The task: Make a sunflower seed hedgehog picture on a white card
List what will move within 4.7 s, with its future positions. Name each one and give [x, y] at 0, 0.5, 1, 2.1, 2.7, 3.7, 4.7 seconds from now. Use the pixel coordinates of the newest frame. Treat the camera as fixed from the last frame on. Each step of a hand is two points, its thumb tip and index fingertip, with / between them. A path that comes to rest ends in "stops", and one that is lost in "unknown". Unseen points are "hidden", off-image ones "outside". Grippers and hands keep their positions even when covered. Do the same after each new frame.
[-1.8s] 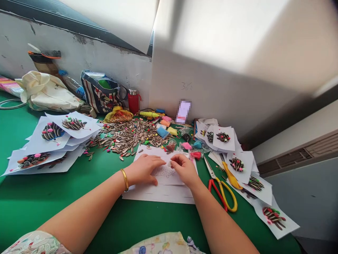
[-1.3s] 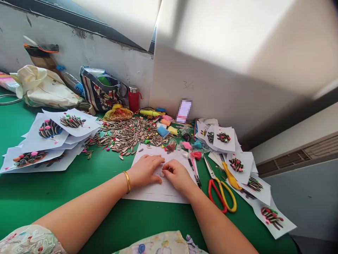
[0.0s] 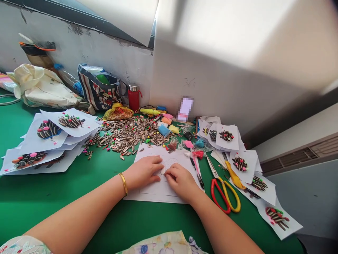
right hand: [168, 175]/[164, 176] [169, 174]/[165, 175] [170, 174]/[163, 170] [170, 174]/[164, 167] stops

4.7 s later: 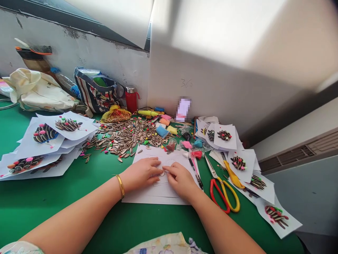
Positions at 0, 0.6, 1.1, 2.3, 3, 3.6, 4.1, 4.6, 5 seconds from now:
right hand: [169, 174]/[161, 168] [171, 173]/[163, 167] [170, 173]/[163, 168] [170, 174]/[163, 172] [170, 177]/[162, 174] [168, 178]/[161, 174] [168, 178]/[161, 175] [168, 175]/[162, 169] [168, 175]/[161, 169]

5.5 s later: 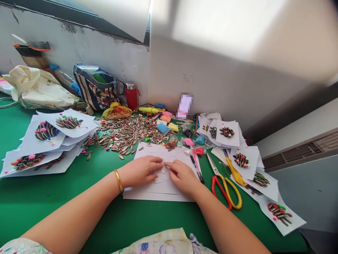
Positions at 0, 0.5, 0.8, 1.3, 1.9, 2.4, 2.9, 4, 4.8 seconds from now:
left hand: [156, 177]/[165, 170] [156, 176]/[164, 170] [157, 176]/[165, 168] [157, 176]/[164, 167] [158, 176]/[165, 171] [164, 177]/[162, 168] [164, 171]/[164, 164] [165, 173]/[166, 160] [160, 175]/[161, 167]
right hand: [171, 171]/[163, 164] [169, 175]/[161, 172] [170, 173]/[162, 169] [170, 172]/[163, 166] [170, 178]/[162, 176] [173, 174]/[165, 170] stops

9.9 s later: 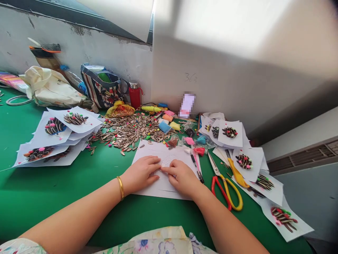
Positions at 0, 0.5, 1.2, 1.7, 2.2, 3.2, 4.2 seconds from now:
left hand: [156, 176]/[162, 168] [158, 174]/[162, 169] [158, 175]/[162, 169] [161, 169]/[162, 166] [160, 170]/[162, 169] [158, 169]/[162, 168] [157, 170]/[163, 164]

